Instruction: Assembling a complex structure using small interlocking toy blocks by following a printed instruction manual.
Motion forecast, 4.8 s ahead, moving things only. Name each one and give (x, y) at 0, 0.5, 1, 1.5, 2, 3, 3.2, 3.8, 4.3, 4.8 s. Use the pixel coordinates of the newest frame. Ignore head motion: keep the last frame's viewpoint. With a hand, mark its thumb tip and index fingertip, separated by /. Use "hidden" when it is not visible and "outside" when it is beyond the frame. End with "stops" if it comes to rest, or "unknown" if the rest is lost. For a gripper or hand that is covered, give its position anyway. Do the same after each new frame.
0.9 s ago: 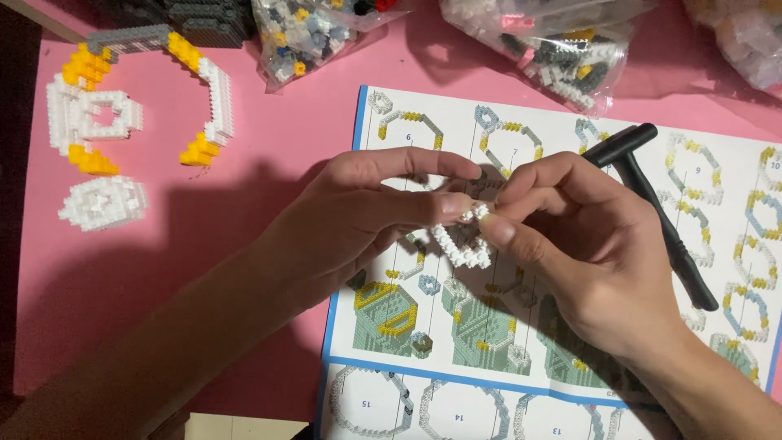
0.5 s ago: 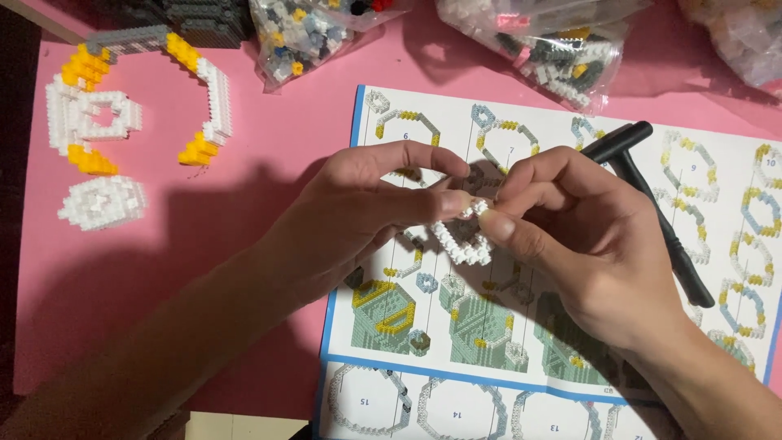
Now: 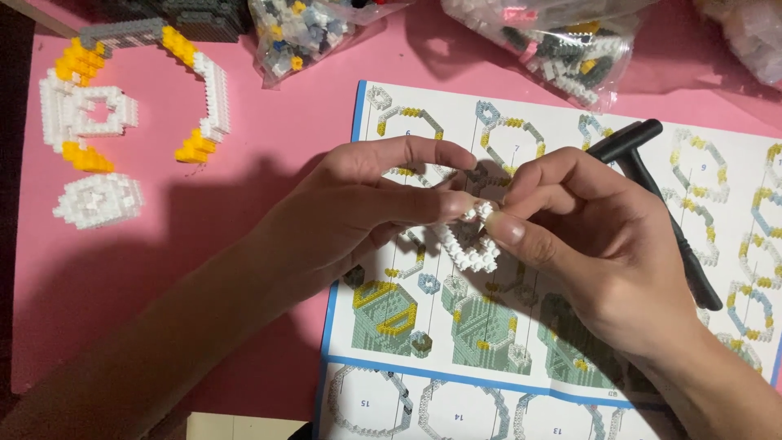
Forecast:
small white U-shaped block assembly: (470, 238) (470, 240) (468, 242) (472, 238) (470, 237) (483, 218) (492, 203) (485, 258) (482, 267) (493, 269)
small black hammer: (665, 218) (665, 218) (665, 218) (665, 218) (665, 218) (665, 218) (665, 218) (677, 221) (677, 241) (604, 330)
left hand: (461, 203)/(473, 174) (457, 206)/(474, 177) (462, 207)/(478, 176) (463, 203)/(459, 188) (463, 208)/(471, 166) (446, 158)/(471, 145) (472, 205)/(467, 201) (489, 263)/(488, 209) (490, 301)/(496, 237) (479, 268)/(497, 246)
right hand: (497, 224)/(511, 214) (497, 226)/(510, 218) (495, 229)/(508, 222) (496, 223)/(510, 216) (499, 226)/(512, 211) (517, 214)/(539, 192) (522, 213)/(554, 184) (708, 293)/(723, 267) (675, 301)/(724, 286) (666, 405)/(658, 397)

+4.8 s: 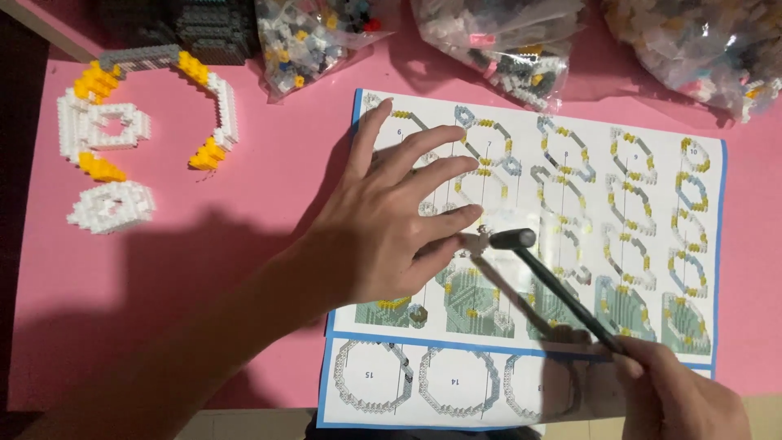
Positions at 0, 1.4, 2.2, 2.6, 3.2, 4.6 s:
small white U-shaped block assembly: (472, 240) (471, 239) (466, 245) (516, 137) (484, 174) (471, 239)
small black hammer: (569, 301) (563, 310) (637, 212) (608, 191) stops
left hand: (460, 240)/(473, 219) (461, 234)/(471, 222) (463, 286)/(464, 220) (531, 189)/(484, 103) (430, 141)/(413, 142) (425, 179)/(415, 179)
right hand: (625, 356)/(620, 355) (592, 367)/(592, 351) (660, 266)/(677, 261) (614, 237)/(594, 207) (499, 178)/(503, 147) (494, 223)/(489, 210)

